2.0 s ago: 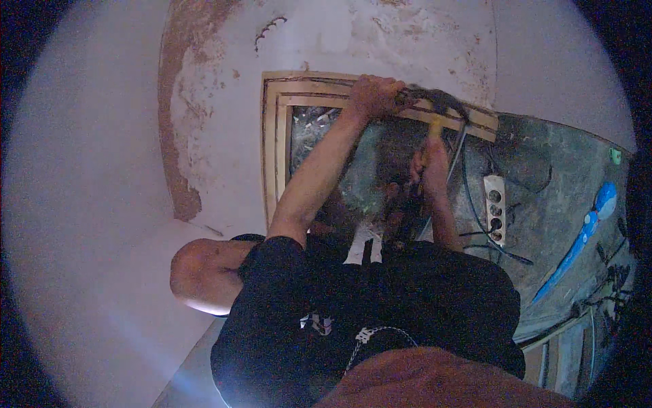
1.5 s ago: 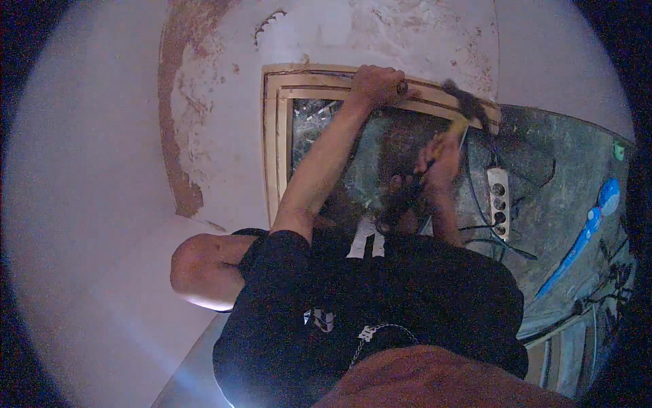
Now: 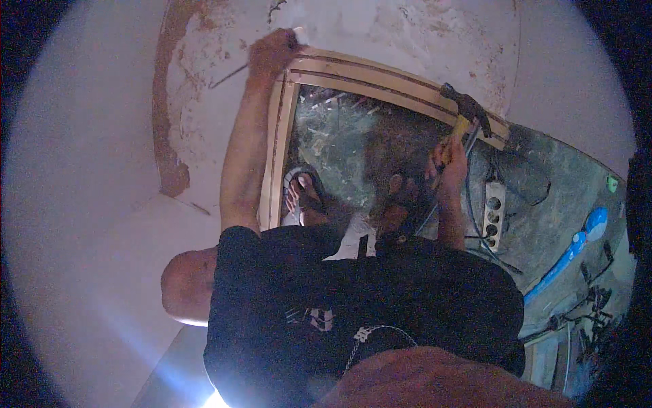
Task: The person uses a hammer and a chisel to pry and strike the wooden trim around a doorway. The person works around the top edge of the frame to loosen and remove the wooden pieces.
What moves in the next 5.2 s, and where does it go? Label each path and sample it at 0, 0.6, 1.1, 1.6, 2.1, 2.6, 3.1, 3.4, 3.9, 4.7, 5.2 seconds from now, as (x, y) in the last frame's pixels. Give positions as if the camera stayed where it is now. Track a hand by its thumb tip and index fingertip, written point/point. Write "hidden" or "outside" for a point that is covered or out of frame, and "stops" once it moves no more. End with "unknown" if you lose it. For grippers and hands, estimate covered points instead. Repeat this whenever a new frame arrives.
claw hammer with yellow and black handle: (450, 152) (456, 154) (447, 152) (435, 153) (426, 150) (435, 155) (413, 143) (435, 143) (453, 150) (447, 148) (433, 145)
thin screwdriver-like chisel with dark handle: (255, 63) (371, 81) (367, 76) (364, 73) (361, 71) (356, 71) (338, 63) (339, 61) (371, 80) (366, 69) (368, 72)
left hand: (311, 48)/(294, 42) (418, 104)/(415, 93) (412, 96)/(410, 86) (404, 93)/(407, 82) (399, 93)/(403, 81) (399, 93)/(399, 82) (382, 72)/(373, 64) (401, 68)/(379, 65) (425, 101)/(412, 90) (413, 83)/(411, 76) (414, 84)/(411, 78)
right hand: (455, 139)/(442, 144) (467, 142)/(450, 145) (457, 142)/(441, 146) (443, 143)/(430, 148) (435, 142)/(424, 147) (438, 137)/(427, 143) (419, 131)/(409, 138) (447, 130)/(431, 133) (464, 137)/(448, 138) (448, 135)/(436, 141) (440, 134)/(429, 140)

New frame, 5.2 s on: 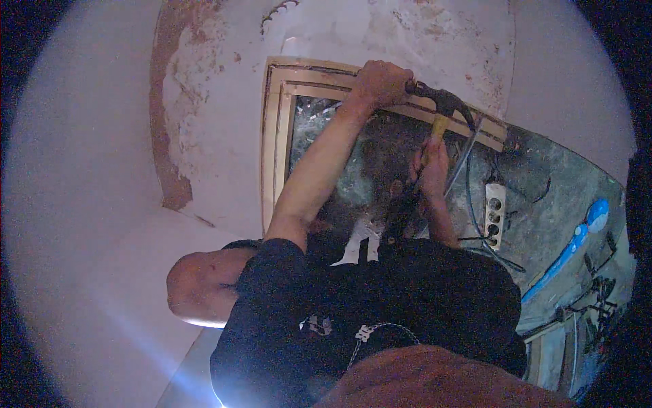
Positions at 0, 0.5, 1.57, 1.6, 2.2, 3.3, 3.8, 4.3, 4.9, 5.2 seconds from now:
claw hammer with yellow and black handle: (430, 149) (435, 150) (448, 149) (451, 151) (422, 145) (451, 152) (421, 145) (417, 143) (411, 146) (400, 143)
thin screwdriver-like chisel with dark handle: (361, 76) (357, 77) (354, 77) (356, 78) (340, 74) (355, 76) (349, 76) (344, 74) (336, 72) (330, 72)
left hand: (408, 86)/(405, 81) (407, 87)/(398, 80) (416, 93)/(398, 85) (416, 93)/(397, 85) (396, 85)/(379, 78) (413, 87)/(396, 81) (401, 84)/(389, 79) (399, 80)/(386, 75) (392, 75)/(376, 73) (389, 79)/(371, 72)
right hand: (437, 138)/(425, 143) (440, 138)/(428, 144) (454, 138)/(440, 142) (454, 138)/(440, 141) (425, 138)/(414, 144) (453, 142)/(437, 146) (427, 133)/(417, 139) (428, 130)/(417, 137) (421, 131)/(411, 136) (416, 129)/(404, 136)

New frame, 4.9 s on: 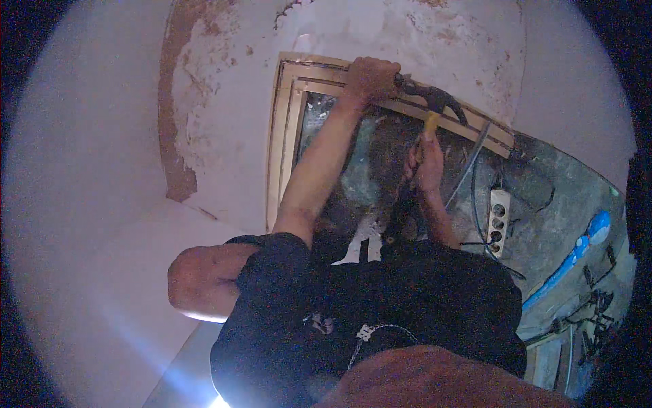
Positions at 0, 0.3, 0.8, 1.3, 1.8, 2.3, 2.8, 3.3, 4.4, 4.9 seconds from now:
claw hammer with yellow and black handle: (422, 149) (412, 146) (440, 149) (440, 148) (424, 145) (418, 135) (414, 128) (424, 136) (453, 138) (443, 130)
thin screwdriver-like chisel with dark handle: (351, 71) (345, 71) (359, 73) (358, 72) (348, 71) (345, 73) (334, 66) (346, 69) (348, 63) (348, 62)
left hand: (407, 77)/(391, 74) (403, 81)/(386, 73) (421, 81)/(401, 78) (410, 86)/(395, 79) (399, 84)/(388, 76) (398, 84)/(384, 75) (392, 74)/(374, 68) (402, 77)/(389, 70) (411, 65)/(393, 64) (403, 66)/(391, 62)
right hand: (433, 134)/(422, 139) (428, 133)/(416, 139) (452, 137)/(437, 140) (439, 137)/(427, 142) (429, 132)/(418, 139) (427, 123)/(416, 130) (422, 113)/(411, 124) (429, 124)/(417, 133) (464, 125)/(448, 133) (442, 118)/(431, 127)

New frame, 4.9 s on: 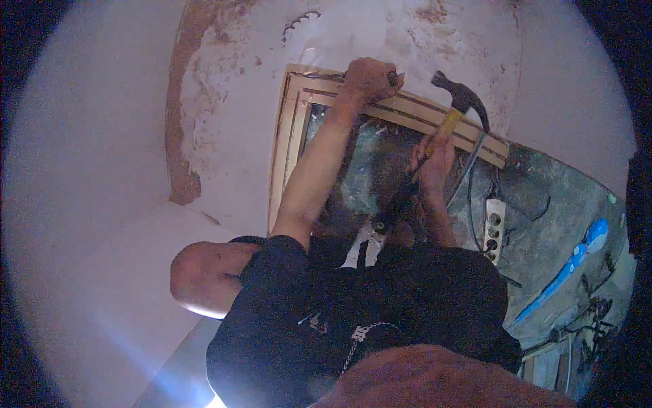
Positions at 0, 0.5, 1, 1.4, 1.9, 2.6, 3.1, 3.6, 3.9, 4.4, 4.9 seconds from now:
claw hammer with yellow and black handle: (436, 141) (428, 136) (420, 134) (433, 134) (424, 140) (429, 147) (412, 148) (403, 149) (458, 160) (461, 167) (477, 168)
thin screwdriver-like chisel with dark handle: (347, 76) (345, 83) (343, 84) (345, 80) (344, 81) (342, 83) (344, 82) (334, 85) (244, 75) (265, 69) (207, 103)
left hand: (399, 80)/(388, 76) (393, 90)/(383, 85) (399, 90)/(382, 82) (401, 87)/(384, 82) (399, 90)/(379, 83) (392, 94)/(378, 84) (394, 101)/(379, 83) (384, 96)/(372, 84) (240, 59)/(237, 64) (278, 44)/(278, 57) (167, 108)/(182, 106)
right hand: (436, 129)/(425, 138) (430, 123)/(420, 133) (425, 125)/(418, 133) (433, 121)/(422, 126) (425, 124)/(415, 133) (432, 128)/(421, 135) (425, 131)/(415, 137) (412, 132)/(401, 141) (462, 146)/(447, 151) (472, 152)/(459, 155) (484, 145)/(471, 149)

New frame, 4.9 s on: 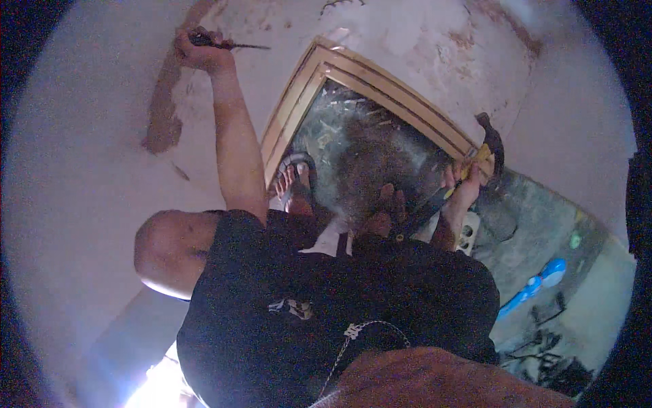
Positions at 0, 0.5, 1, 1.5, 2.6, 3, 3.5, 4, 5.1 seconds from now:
claw hammer with yellow and black handle: (468, 177) outside (236, 6) hidden (186, 177) (186, 181) (177, 169) (182, 158) (168, 201)
thin screwdriver-like chisel with dark handle: (225, 44) (244, 127) (239, 131) (246, 153) (256, 153) (258, 144) (261, 134) (260, 140) (264, 122)
left hand: (183, 35)/(198, 39) (198, 155)/(218, 138) (208, 163)/(223, 152) (224, 172)/(240, 165) (240, 156)/(244, 156) (249, 155)/(247, 153) (242, 141)/(249, 141) (237, 138)/(249, 137) (248, 119)/(261, 118)
right hand: (479, 159)/(467, 159) outside (208, 3)/(219, 7) (170, 87)/(180, 73) (191, 185)/(199, 200) (216, 209)/(219, 207) (212, 197)/(216, 197) (217, 188)/(217, 183) (200, 221)/(203, 228)

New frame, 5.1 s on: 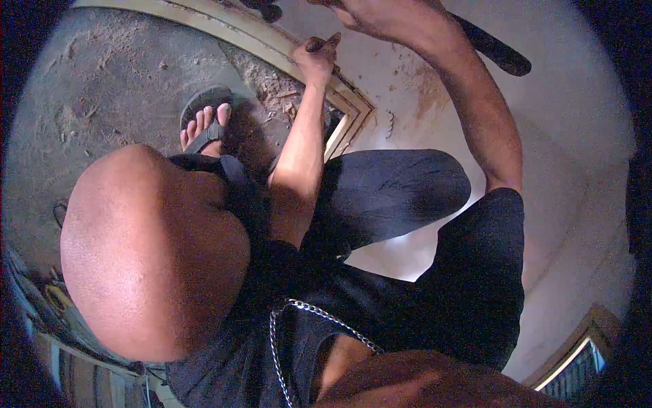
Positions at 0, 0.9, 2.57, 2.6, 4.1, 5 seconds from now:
claw hammer with yellow and black handle: (407, 10) (402, 32) (397, 26) (397, 27) (441, 132) (365, 154)
thin screwdriver-like chisel with dark handle: (323, 53) (332, 64) (334, 60) (334, 60) (394, 93) (357, 73)
left hand: (334, 39)/(328, 51) (339, 45)/(336, 49) (351, 56)/(336, 47) (351, 58)/(336, 48) (408, 101)/(398, 93) (364, 103)/(368, 97)
right hand: outside (336, 31)/(325, 20) (328, 42)/(329, 33) (331, 43)/(333, 35) (443, 114)/(443, 109) (379, 146)/(374, 145)

